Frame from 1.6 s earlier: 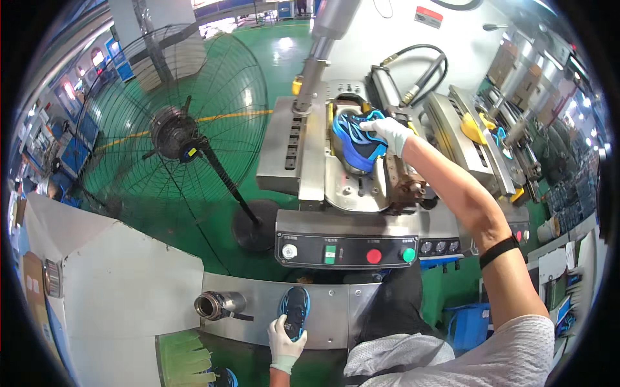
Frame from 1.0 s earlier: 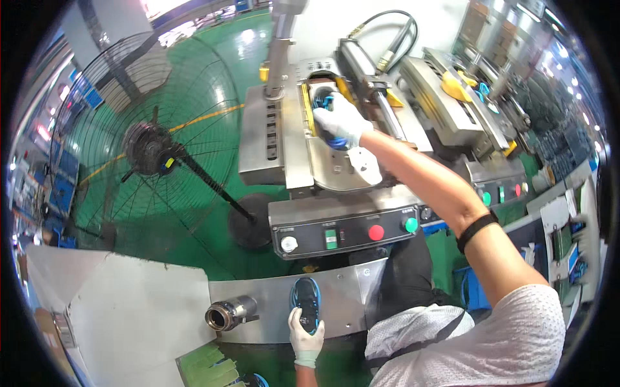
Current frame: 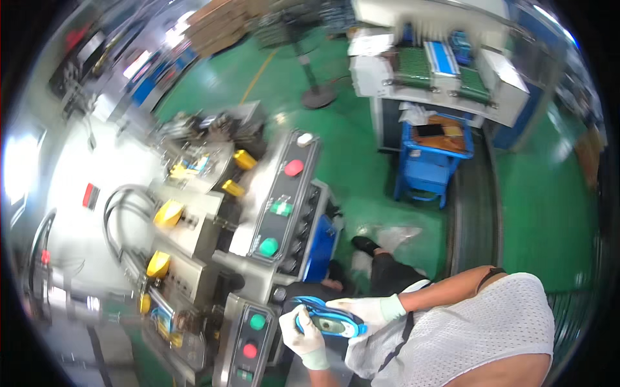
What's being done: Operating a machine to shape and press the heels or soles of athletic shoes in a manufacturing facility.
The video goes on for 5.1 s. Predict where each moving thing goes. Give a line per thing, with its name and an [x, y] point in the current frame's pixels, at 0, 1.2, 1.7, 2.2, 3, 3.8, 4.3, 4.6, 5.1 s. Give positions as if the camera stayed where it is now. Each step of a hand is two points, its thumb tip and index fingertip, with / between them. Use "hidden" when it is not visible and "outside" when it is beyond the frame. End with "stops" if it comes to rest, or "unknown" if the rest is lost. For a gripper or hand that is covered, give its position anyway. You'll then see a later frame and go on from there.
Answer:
black and blue athletic shoe: [327, 318] [418, 42] stops
black and blue athletic shoe: [196, 160] [196, 160] [196, 160] [196, 160] [196, 160] [196, 160] [215, 181] [213, 168] [296, 301]
black and blue athletic shoe: hidden hidden outside outside outside [332, 248] [355, 209] [350, 212] [248, 173]
left hand: [305, 312]/[302, 307] [358, 296]/[349, 288] outside outside outside [225, 221]/[205, 211] [203, 164]/[202, 164] [188, 160]/[187, 158] [294, 306]/[295, 299]
right hand: [352, 343]/[327, 305] [412, 106]/[418, 98] [309, 300]/[292, 293] [284, 324]/[268, 324] [320, 360]/[301, 357] [362, 262]/[350, 247] [383, 231]/[376, 228] [377, 234]/[371, 228] [271, 175]/[272, 160]

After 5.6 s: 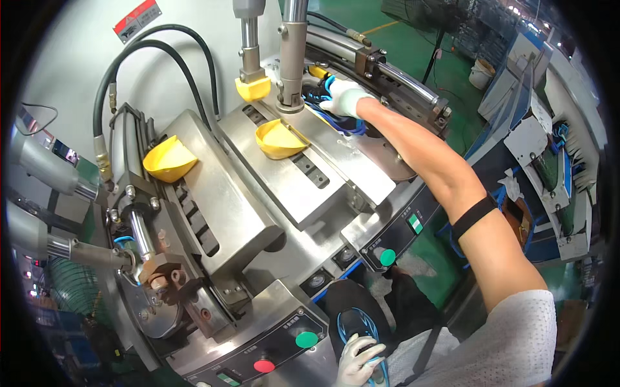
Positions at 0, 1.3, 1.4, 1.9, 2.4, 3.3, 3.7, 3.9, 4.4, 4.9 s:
black and blue athletic shoe: [126, 253] [126, 253] [126, 253] [126, 253] [126, 253] [126, 253] [126, 253] [126, 253] [177, 253] [173, 380]
black and blue athletic shoe: [362, 343] [498, 288] [541, 262] [572, 207] hidden hidden hidden hidden hidden hidden
black and blue athletic shoe: [332, 108] [353, 76] stops
black and blue athletic shoe: hidden hidden hidden hidden hidden outside outside [312, 372] [407, 328] [370, 322]
left hand: [376, 359]/[381, 348] [509, 320]/[521, 296] [521, 339]/[546, 315] [413, 344]/[413, 327] [368, 360]/[361, 351] outside outside [238, 368]/[201, 340] [172, 229]/[154, 227] [175, 370]/[147, 358]
right hand: [324, 106]/[334, 94] [461, 323]/[489, 286] [502, 292]/[517, 272] [571, 212]/[573, 213] [520, 236]/[524, 231] [388, 309]/[377, 290] [311, 379]/[307, 378] [353, 376]/[320, 358] [431, 346]/[399, 309] [401, 343]/[377, 308]

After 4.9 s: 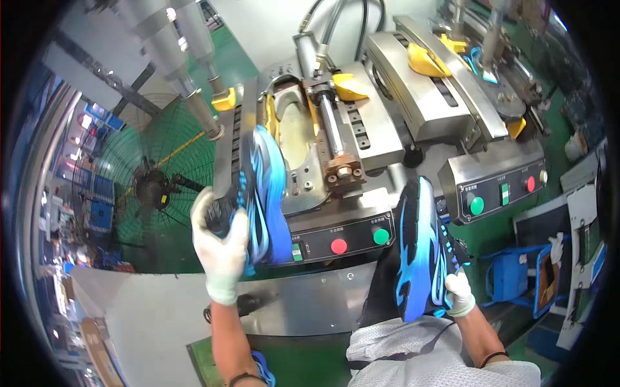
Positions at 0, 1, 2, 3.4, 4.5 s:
black and blue athletic shoe: [258, 201] [285, 308] [363, 314] hidden hidden
black and blue athletic shoe: [426, 252] [295, 111] [273, 98] stops
left hand: [236, 217]/[211, 199] [307, 321]/[284, 312] [344, 308]/[343, 304] [406, 306]/[406, 289] outside
right hand: [443, 281]/[432, 248] [284, 118]/[290, 118] [378, 340]/[372, 295] unknown

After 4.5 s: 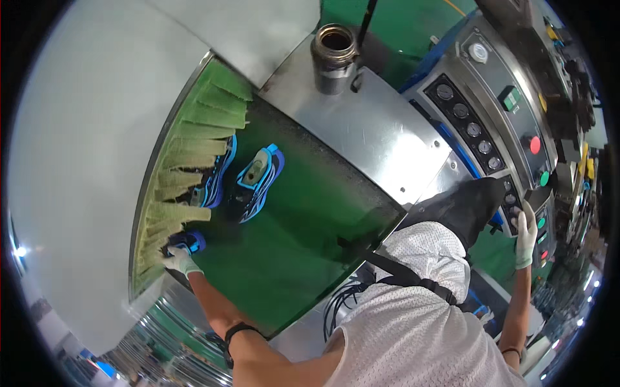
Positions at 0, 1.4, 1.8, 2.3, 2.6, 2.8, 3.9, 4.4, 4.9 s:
black and blue athletic shoe: hidden [566, 170] [566, 170] [569, 172] [588, 225] [550, 235] [468, 207] [493, 229] [495, 343]
black and blue athletic shoe: [184, 245] [526, 234] [496, 286] [499, 279] [514, 280] [539, 274] [588, 196] stops
left hand: [168, 245]/[157, 255] [538, 248]/[556, 243] [577, 190]/[580, 171] [581, 167]/[583, 165] unknown
right hand: [521, 212]/[523, 200] [505, 248]/[506, 235] [497, 303]/[488, 283] [503, 297]/[493, 277] [510, 293]/[505, 278] [531, 281]/[530, 275] [555, 201]/[570, 205] [497, 260]/[520, 254] [494, 347]/[494, 354]

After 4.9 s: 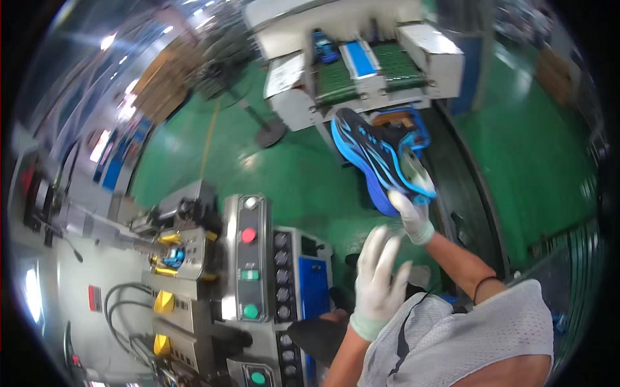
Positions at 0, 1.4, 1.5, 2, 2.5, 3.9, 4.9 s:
black and blue athletic shoe: [173, 381] [173, 381] [173, 381] [173, 381] [173, 381] outside outside
black and blue athletic shoe: hidden outside outside outside outside [287, 349] [204, 355]
left hand: [402, 263]/[392, 235] outside outside outside outside outside outside
right hand: [390, 193]/[394, 170] [342, 316]/[326, 310] [339, 316]/[325, 311] [321, 351]/[307, 350] outside [299, 351]/[287, 338] [201, 366]/[201, 357]

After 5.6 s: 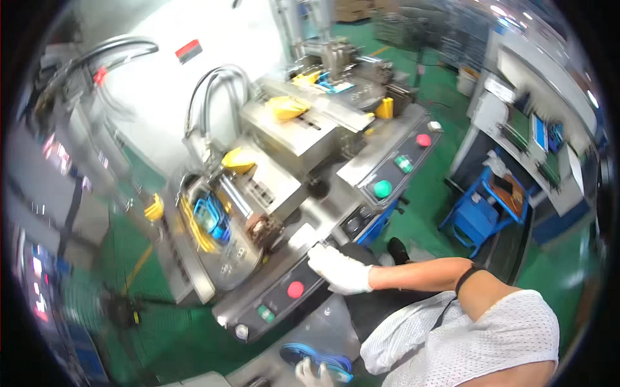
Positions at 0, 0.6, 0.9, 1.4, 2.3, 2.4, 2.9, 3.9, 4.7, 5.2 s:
black and blue athletic shoe: [318, 362] [438, 256] [530, 182] [535, 118] hidden hidden hidden [530, 113] hidden hidden
black and blue athletic shoe: [329, 84] [329, 84] [329, 84] [329, 84] [329, 84] [329, 84] [329, 84] [329, 84] [329, 84] [339, 98]
black and blue athletic shoe: outside outside outside outside outside outside outside [345, 368] [441, 238] [443, 217]
left hand: [323, 364]/[308, 360] [418, 261]/[412, 248] [483, 242]/[481, 214] [424, 287]/[420, 270] outside outside outside [339, 384]/[332, 380] [328, 101]/[316, 98] [321, 76]/[316, 74]
right hand: [327, 283]/[313, 263] [415, 303]/[416, 258] [493, 225]/[497, 205] [526, 125]/[533, 123] [388, 263]/[372, 247] [382, 266]/[364, 250] [359, 281]/[336, 270] [362, 356]/[344, 346] [466, 238]/[447, 240] [468, 219]/[445, 224]

